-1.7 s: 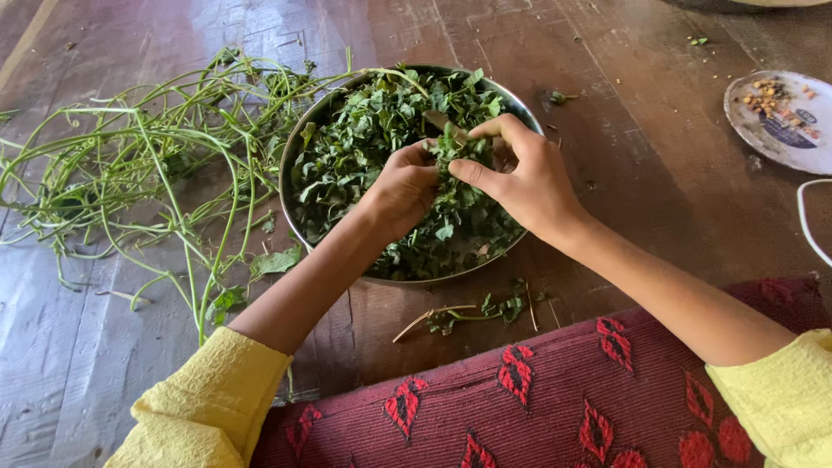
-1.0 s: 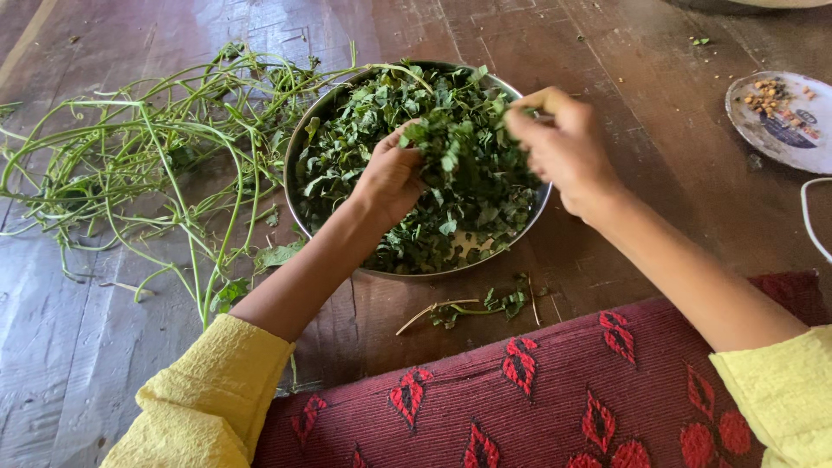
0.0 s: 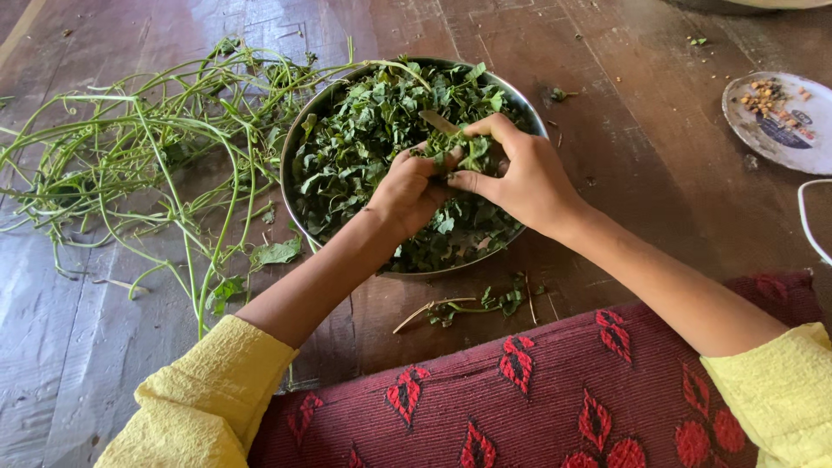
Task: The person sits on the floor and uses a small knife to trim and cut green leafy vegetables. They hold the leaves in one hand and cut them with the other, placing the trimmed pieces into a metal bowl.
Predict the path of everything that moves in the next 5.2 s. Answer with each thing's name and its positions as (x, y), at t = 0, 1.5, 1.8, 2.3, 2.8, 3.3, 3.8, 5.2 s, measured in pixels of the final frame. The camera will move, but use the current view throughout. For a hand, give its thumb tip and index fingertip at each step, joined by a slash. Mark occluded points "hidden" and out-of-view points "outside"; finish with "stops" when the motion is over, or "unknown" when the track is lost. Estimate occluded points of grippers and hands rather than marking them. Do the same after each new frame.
small knife: (451, 127) (444, 139) (454, 132) (471, 126) (471, 121) (464, 124) (464, 123) (456, 132)
left hand: (444, 158)/(449, 140) (481, 167)/(462, 131) (465, 158)/(459, 137) (456, 150)/(461, 141) (447, 146)/(451, 131) (450, 145)/(454, 134) (455, 138)/(463, 137) (463, 145)/(466, 139)
right hand: (457, 182)/(472, 138) (483, 172)/(465, 121) (479, 169)/(471, 113) (494, 151)/(481, 123) (491, 141)/(484, 115) (461, 160)/(488, 163) (470, 137)/(476, 137) (477, 139)/(482, 175)

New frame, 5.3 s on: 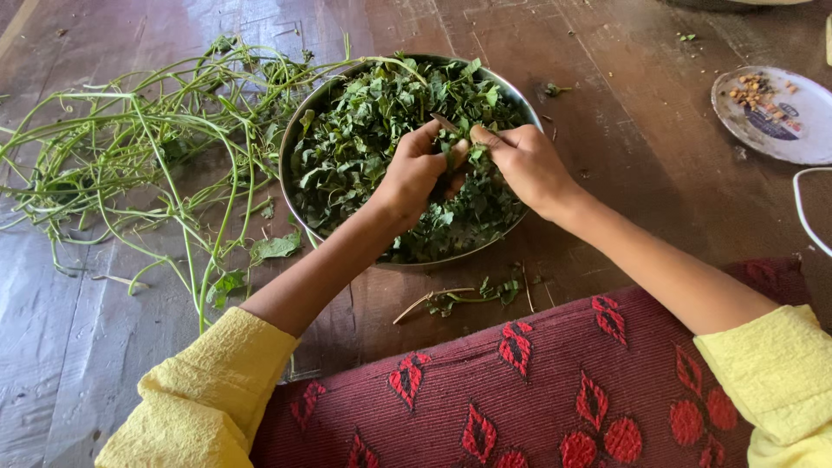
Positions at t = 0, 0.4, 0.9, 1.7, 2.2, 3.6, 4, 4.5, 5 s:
small knife: (455, 127) (455, 127) (448, 133) (474, 131) (471, 135) (456, 148) (471, 135) (483, 126) (480, 137)
left hand: (464, 141)/(466, 140) (475, 168)/(468, 145) (465, 149)/(470, 152) (462, 136)/(470, 148) (459, 147)/(465, 140) (452, 144)/(452, 139) (455, 152)/(460, 133) (455, 172)/(454, 143) (433, 171)/(449, 153)
right hand: (475, 127)/(501, 173) (481, 130)/(504, 166) (469, 181)/(479, 151) (465, 166)/(475, 124) (473, 159)/(471, 129) (473, 169)/(467, 142) (479, 154)/(479, 131) (485, 152)/(491, 131) (469, 167)/(501, 127)

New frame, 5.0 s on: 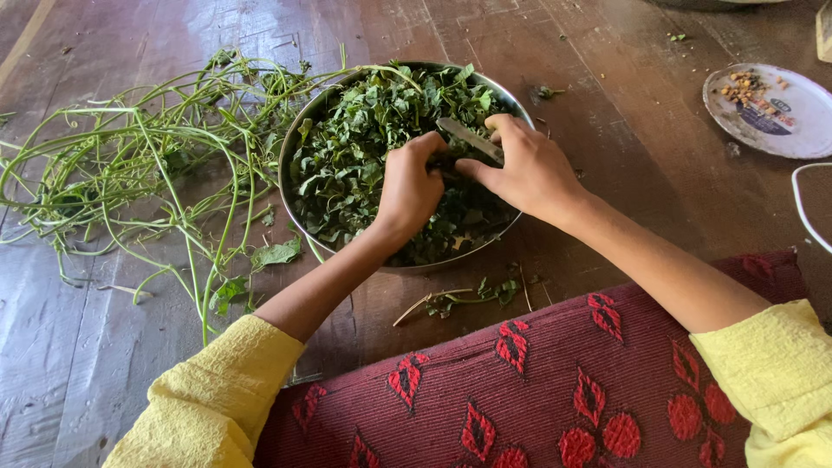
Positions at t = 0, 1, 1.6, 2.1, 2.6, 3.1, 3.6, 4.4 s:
small knife: (474, 139) (476, 138) (448, 130) (447, 126) (441, 130) (437, 137) (447, 123) (439, 122)
handful of green leaves: (447, 161) (446, 158) (454, 156) (456, 150) (456, 149) (457, 151) (465, 136) (461, 137)
left hand: (429, 174)/(444, 156) (434, 169)/(440, 148) (438, 156)/(450, 138) (441, 154)/(452, 145) (439, 156)/(451, 142) (445, 161)/(454, 143) (452, 139)/(463, 143) (447, 141)/(453, 143)
right hand: (464, 170)/(495, 129) (464, 164)/(492, 126) (444, 181)/(466, 136) (448, 172)/(470, 135) (453, 170)/(479, 157) (456, 164)/(472, 160) (469, 142)/(493, 160) (459, 154)/(499, 159)

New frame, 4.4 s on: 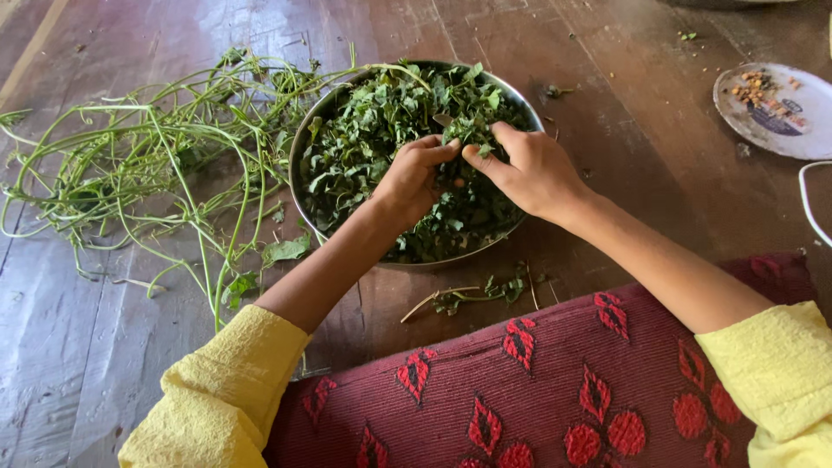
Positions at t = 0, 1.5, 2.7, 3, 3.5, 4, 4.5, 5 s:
small knife: (447, 124) (447, 128) (443, 139) (447, 132) (447, 140) (470, 138) (483, 125) (490, 122)
handful of green leaves: (468, 138) (459, 146) (458, 149) (444, 150) (457, 150) (438, 158) (449, 161) (460, 163)
left hand: (455, 142)/(460, 144) (435, 166)/(440, 156) (446, 158)/(453, 150) (431, 142)/(439, 141) (457, 154)/(463, 152) (444, 152)/(447, 145) (475, 220)/(497, 184) (456, 187)/(465, 170)
right hand: (466, 155)/(506, 159) (460, 158)/(478, 147) (465, 157)/(479, 155) (461, 160)/(488, 158) (468, 153)/(500, 166) (485, 149)/(509, 157) (507, 126)/(512, 122) (484, 138)/(502, 127)

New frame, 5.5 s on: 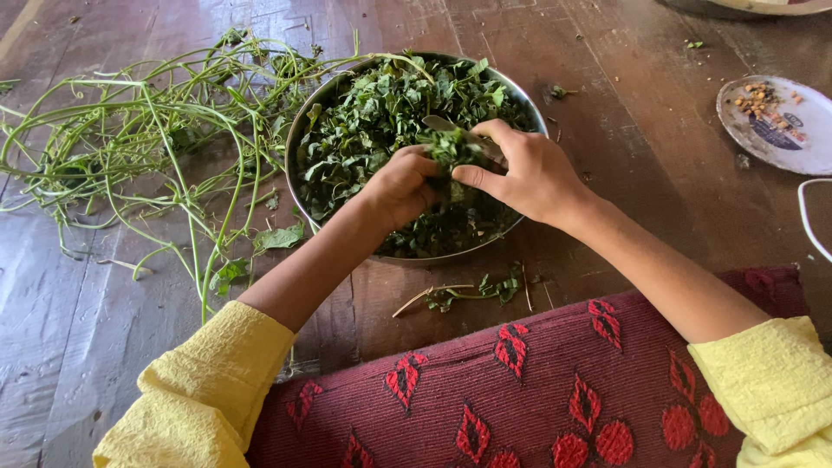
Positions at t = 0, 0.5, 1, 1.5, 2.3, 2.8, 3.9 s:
handful of green leaves: (450, 152) (456, 146) (455, 139) (459, 141) (462, 140) (462, 156) (459, 146)
left hand: (445, 165)/(458, 151) (461, 150)/(468, 155) (443, 135)/(449, 152) (446, 138)/(461, 155) (446, 144)/(452, 149) (461, 151)/(463, 145) (465, 157)/(469, 163)
right hand: (459, 178)/(480, 143) (470, 149)/(483, 142) (457, 164)/(478, 142) (469, 144)/(475, 155) (470, 156)/(495, 156) (462, 174)/(487, 153) (481, 138)/(489, 178)

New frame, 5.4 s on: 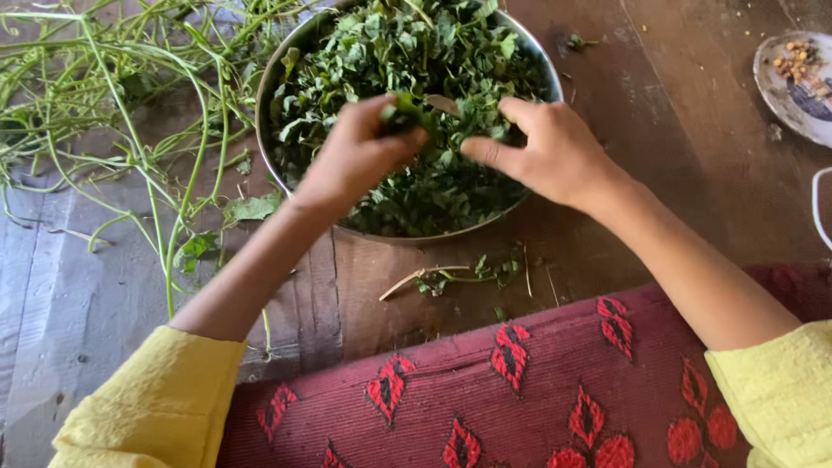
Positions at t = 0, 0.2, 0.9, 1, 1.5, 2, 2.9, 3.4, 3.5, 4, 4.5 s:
small knife: (446, 105) (464, 97) (480, 92) (473, 95) (425, 125) (431, 146) (428, 111) (463, 114) (468, 85) (428, 127) (441, 102)
handful of green leaves: (407, 117) (412, 124) (427, 147) (421, 141) (445, 148) (457, 165) (452, 132) (446, 149) (433, 133) (448, 149) (451, 135)
left hand: (418, 140)/(418, 136) (456, 203)/(440, 154) (434, 177)/(440, 148) (435, 170)/(438, 150) (446, 159)/(453, 143) (455, 180)/(461, 166) (438, 148)/(457, 141) (438, 154)/(452, 138) (428, 139)/(441, 118) (446, 157)/(459, 146) (426, 142)/(438, 120)
right hand: (468, 151)/(509, 138) (487, 139)/(512, 135) (467, 135)/(490, 92) (450, 151)/(479, 82) (450, 163)/(448, 125) (478, 159)/(459, 156) (457, 152)/(458, 115) (481, 131)/(467, 125) (489, 109)/(478, 96) (454, 152)/(446, 134) (456, 151)/(461, 111)

